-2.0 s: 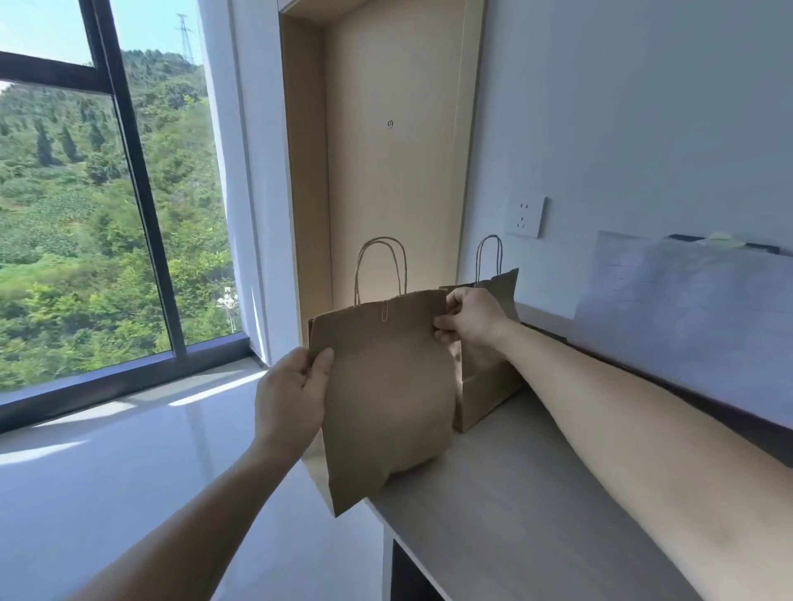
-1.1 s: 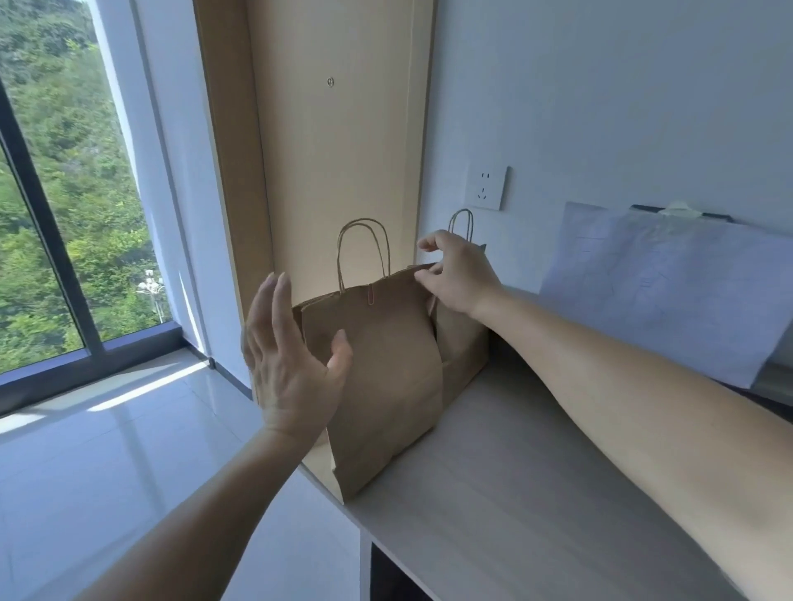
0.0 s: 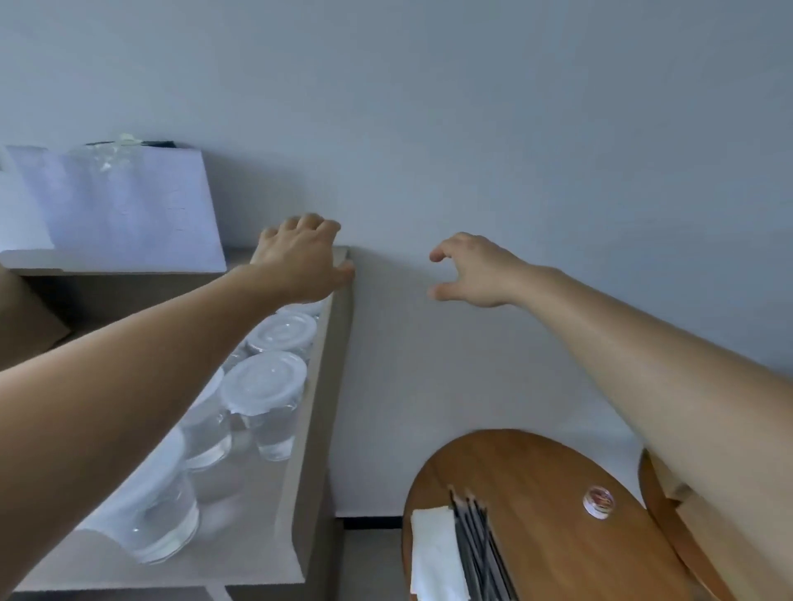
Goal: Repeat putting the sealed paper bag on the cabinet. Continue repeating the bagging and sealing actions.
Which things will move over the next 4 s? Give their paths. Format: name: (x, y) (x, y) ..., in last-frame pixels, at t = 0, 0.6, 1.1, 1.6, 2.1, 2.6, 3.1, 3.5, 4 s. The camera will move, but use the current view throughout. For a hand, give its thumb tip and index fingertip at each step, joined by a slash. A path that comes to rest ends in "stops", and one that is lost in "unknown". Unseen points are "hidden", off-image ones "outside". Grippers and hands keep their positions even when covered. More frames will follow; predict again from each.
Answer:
brown paper bag with handles: hidden (770, 530) (770, 530) (775, 533) (660, 522) (582, 537) (589, 536) (600, 540) (589, 537)
left hand: (351, 262)/(335, 222) (584, 348)/(571, 317) (686, 424)/(664, 396) (683, 463)/(652, 433) (618, 497)/(586, 470) (579, 534)/(547, 511) (622, 536)/(581, 516) (596, 526)/(579, 531) (571, 534)/(556, 538)
right hand: (430, 289)/(432, 254) (714, 389)/(733, 364) outside outside (709, 495)/(713, 499) (602, 539)/(618, 551) (615, 542)/(622, 550) (629, 537)/(636, 545) (631, 519)/(636, 521)

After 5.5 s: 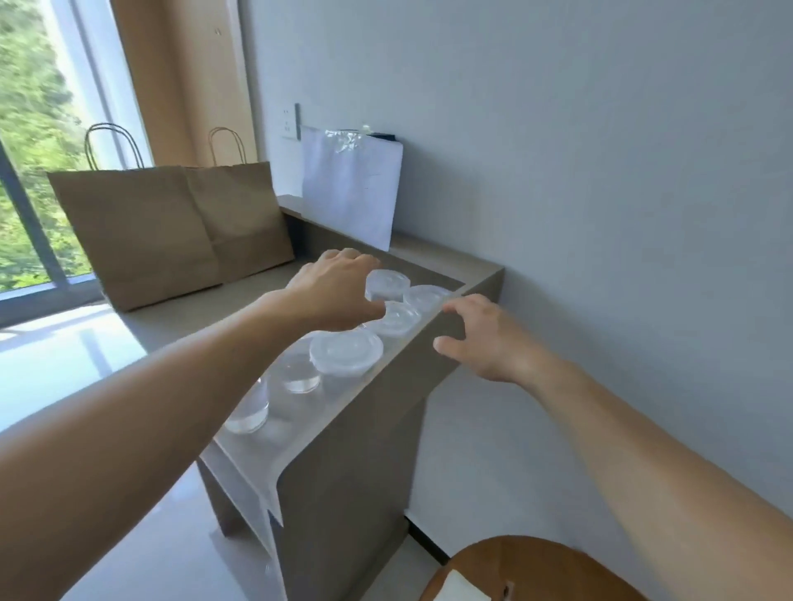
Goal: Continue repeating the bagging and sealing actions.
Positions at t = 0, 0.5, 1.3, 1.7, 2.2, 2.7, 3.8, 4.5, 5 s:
clear lidded plastic cup: (247, 405) (247, 405) (258, 338) (486, 324) (770, 596) outside outside outside outside
left hand: (379, 300)/(377, 258) (206, 324)/(199, 286) (230, 283)/(222, 243) (424, 277)/(423, 238) (647, 494)/(651, 435) outside outside outside outside
right hand: (434, 338)/(442, 304) (244, 347)/(252, 300) (232, 347)/(243, 273) (467, 329)/(489, 248) outside/(792, 509) outside outside outside outside

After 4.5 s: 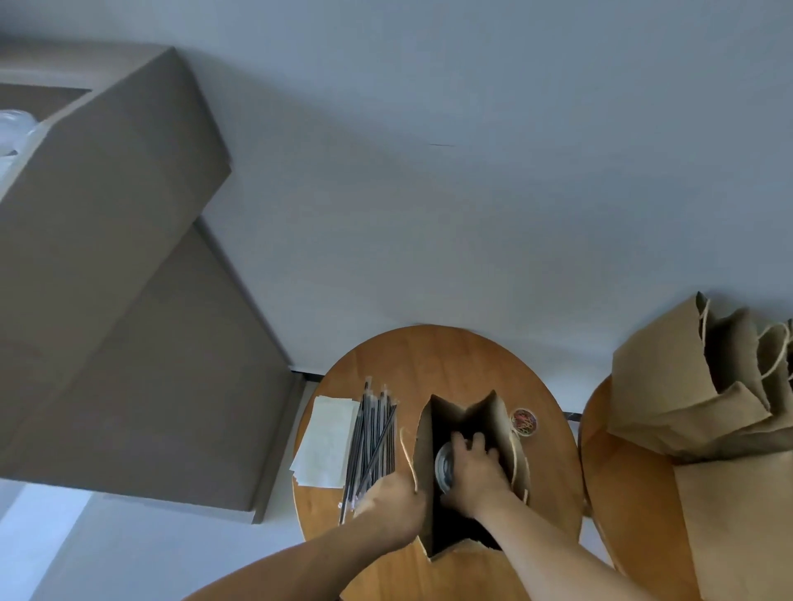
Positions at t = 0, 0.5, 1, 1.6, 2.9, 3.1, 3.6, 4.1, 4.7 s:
clear lidded plastic cup: (446, 468) (441, 476) (453, 497) stops
white paper napkin: (326, 441) (326, 441) (326, 441) (326, 441) (324, 458) (314, 452) (320, 437) (341, 409) (419, 346)
wrapped black straw: hidden hidden hidden hidden (373, 415) (378, 437) (364, 432) (337, 422) (415, 359)
left hand: (415, 487)/(419, 503) (422, 486)/(418, 486) (421, 476)/(414, 432) (297, 428)/(296, 429) (314, 439)/(318, 441) (308, 436)/(312, 435) (311, 424)/(316, 423) (340, 414)/(341, 411) (420, 353)/(424, 356)
right hand: (442, 497)/(454, 431) (435, 497)/(447, 442) (458, 413)/(450, 411) (335, 427)/(344, 441) (343, 441)/(347, 442) (371, 445)/(380, 454) (362, 441)/(360, 448) (339, 445)/(338, 450) (400, 384)/(413, 373)

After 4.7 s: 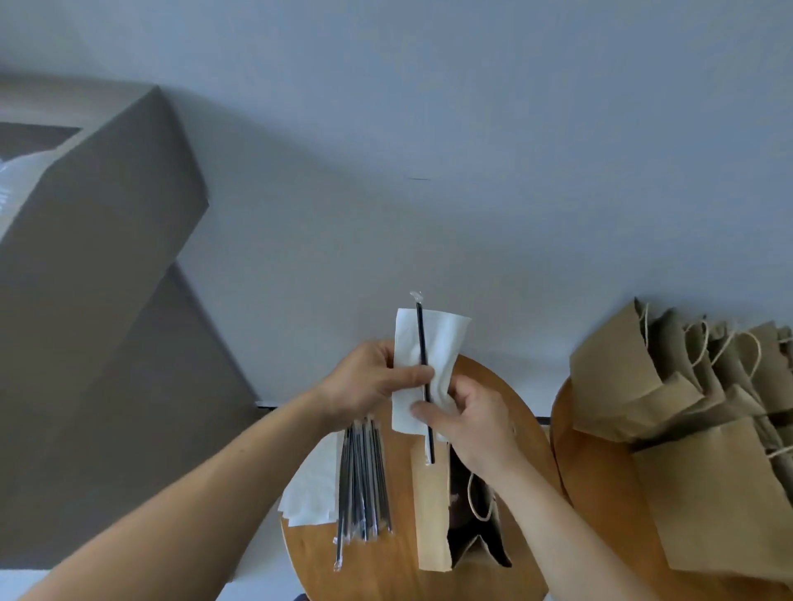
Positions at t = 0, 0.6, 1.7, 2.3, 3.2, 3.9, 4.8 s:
brown paper bag with handles: (454, 508) (454, 508) (468, 492) (469, 490) (461, 491) (454, 487) (452, 487)
white paper napkin: (426, 366) (540, 325) (450, 468) (449, 493) (491, 492) stops
wrapped black straw: (424, 378) (529, 328) (454, 466) (449, 495) (471, 523) hidden hidden
left hand: (427, 372)/(430, 374) (437, 398)/(431, 360) (428, 484)/(434, 510) (422, 497)/(424, 510) (476, 540)/(450, 482) (506, 553)/(469, 542) (488, 512)/(439, 506)
right hand: (412, 404)/(421, 392) (514, 341)/(523, 345) (457, 495)/(455, 484) (448, 502)/(451, 496) (499, 449)/(494, 463) (488, 507)/(477, 525) (448, 584)/(472, 551)

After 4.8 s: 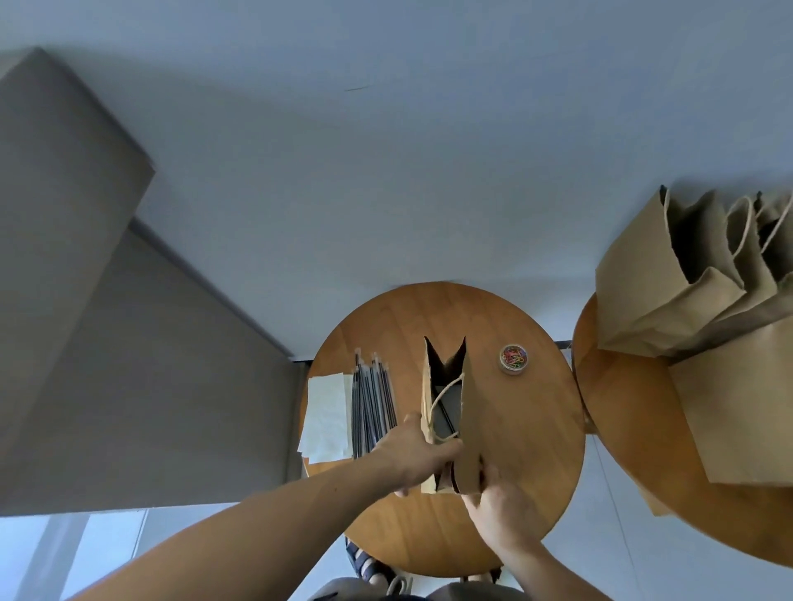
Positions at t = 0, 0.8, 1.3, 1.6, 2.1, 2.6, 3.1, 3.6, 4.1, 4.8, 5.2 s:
brown paper bag with handles: (450, 419) (452, 418) (453, 437) (454, 440) (464, 431) (479, 407) (470, 408) (471, 401) (473, 398) (476, 404) (483, 418)
small red paper clip: hidden hidden hidden hidden hidden hidden hidden hidden hidden (504, 331) (519, 305)
left hand: (466, 442)/(427, 438) (471, 456)/(441, 452) (430, 425)/(434, 435) (429, 427)/(436, 429) (453, 408)/(447, 416) (452, 398)/(447, 409) (455, 418)/(456, 416) (453, 405)/(453, 410) (455, 401)/(453, 413) (452, 416)/(452, 420) (459, 406)/(459, 404)
right hand: (447, 508)/(472, 477) (455, 500)/(477, 465) (481, 419)/(471, 360) (469, 416)/(482, 414) (484, 409)/(480, 410) (522, 352)/(524, 360) (521, 356)/(520, 358) (514, 353)/(515, 354) (516, 354)/(515, 356) (503, 353)/(506, 349) (505, 342)/(503, 335)

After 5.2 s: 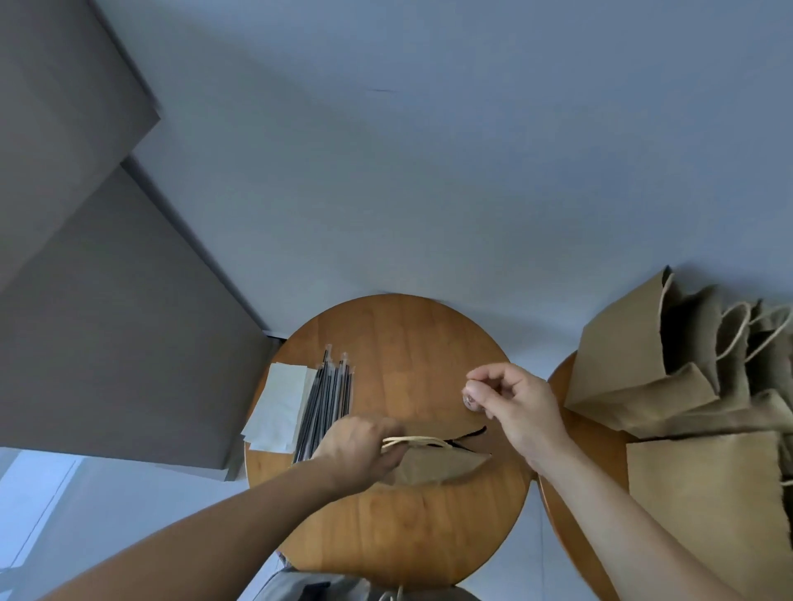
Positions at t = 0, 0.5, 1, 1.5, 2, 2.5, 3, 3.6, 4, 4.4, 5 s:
brown paper bag with handles: (428, 456) (401, 466) (399, 469) (400, 468) (398, 468) (401, 467) (410, 465) (410, 460) (403, 446) (314, 377) outside
small red paper clip: (468, 385) (400, 472) (390, 455) (391, 450) (389, 450) (395, 445) (383, 459) stops
left hand: (407, 438)/(407, 435) (409, 432)/(397, 436) (408, 432)/(413, 429) (409, 433)/(413, 432) (406, 431)/(413, 433) (409, 429)/(408, 430) (387, 454)/(391, 406) (354, 460)/(358, 441) (339, 429)/(325, 449) (204, 355)/(225, 364) unknown
right hand: (466, 389)/(466, 382) (420, 459)/(417, 455) (417, 433)/(416, 425) (415, 427)/(415, 421) (413, 430)/(419, 427) (410, 435)/(414, 421) (440, 431)/(451, 419) (459, 446)/(457, 431) (456, 412)/(457, 414) (398, 306)/(402, 309) unknown

